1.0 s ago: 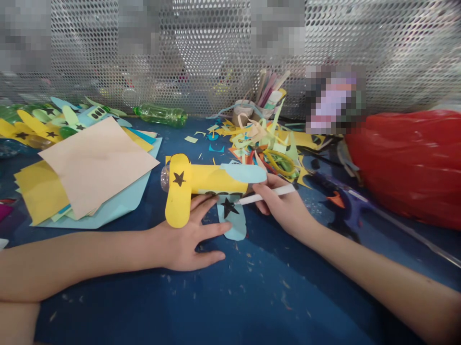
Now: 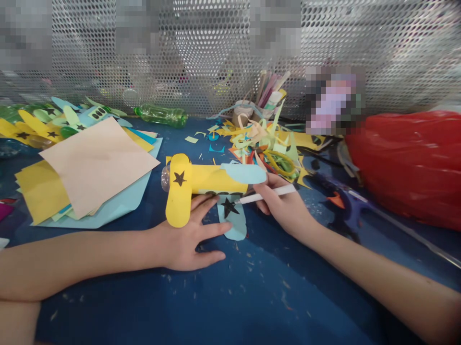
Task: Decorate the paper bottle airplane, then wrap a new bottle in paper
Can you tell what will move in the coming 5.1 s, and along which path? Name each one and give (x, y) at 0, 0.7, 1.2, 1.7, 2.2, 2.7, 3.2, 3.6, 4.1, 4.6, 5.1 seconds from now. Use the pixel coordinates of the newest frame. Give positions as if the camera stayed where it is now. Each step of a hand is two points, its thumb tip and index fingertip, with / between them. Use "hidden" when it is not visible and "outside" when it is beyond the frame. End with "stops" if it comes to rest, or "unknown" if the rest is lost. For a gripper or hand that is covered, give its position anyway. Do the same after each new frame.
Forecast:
yellow paper bottle airplane with blue wings: hidden hidden (210, 180) (210, 180) (212, 176) (213, 175) (211, 167) (212, 165) (221, 163) (237, 171) (240, 177)
white marker pen: (267, 195) (268, 195) (269, 195) (269, 196) (294, 194) (294, 181) (283, 177) (290, 181) (296, 176) (265, 252) (248, 223)
right hand: (252, 184)/(263, 193) (252, 183)/(265, 192) (253, 183)/(267, 194) (253, 182)/(268, 193) (292, 172)/(282, 187) (282, 167)/(287, 170) (269, 172)/(272, 168) (279, 170)/(276, 169) (284, 165)/(283, 165) (250, 250)/(241, 248) (244, 223)/(241, 220)

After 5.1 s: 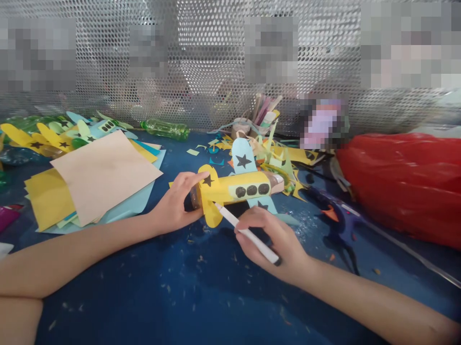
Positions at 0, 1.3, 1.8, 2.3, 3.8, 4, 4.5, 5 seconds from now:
white marker pen: (246, 233) (240, 229) (237, 229) (249, 230) (242, 228) (242, 226) (248, 232) (250, 236)
left hand: (204, 206)/(210, 174) (202, 197)/(214, 189) stops
right hand: (242, 233)/(240, 230) (239, 231)/(225, 227) (235, 231)/(222, 226) (245, 227)/(233, 221) (239, 228)/(226, 223) (239, 226)/(226, 221) (245, 229)/(231, 224) (247, 230)/(234, 229)

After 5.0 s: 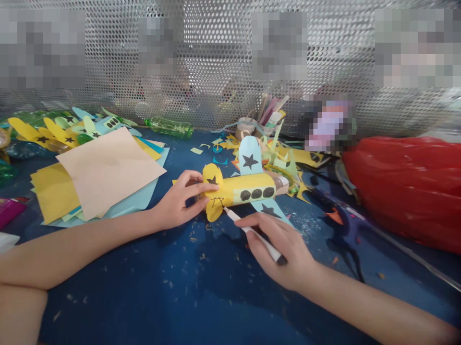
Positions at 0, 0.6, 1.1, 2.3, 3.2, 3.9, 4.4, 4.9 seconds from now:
right hand: (251, 230)/(238, 228) (245, 235)/(231, 230) (246, 239)/(233, 233) (247, 229)/(235, 224) (249, 230)/(237, 225) (249, 230)/(236, 225) (248, 235)/(235, 229) (244, 234)/(232, 229)

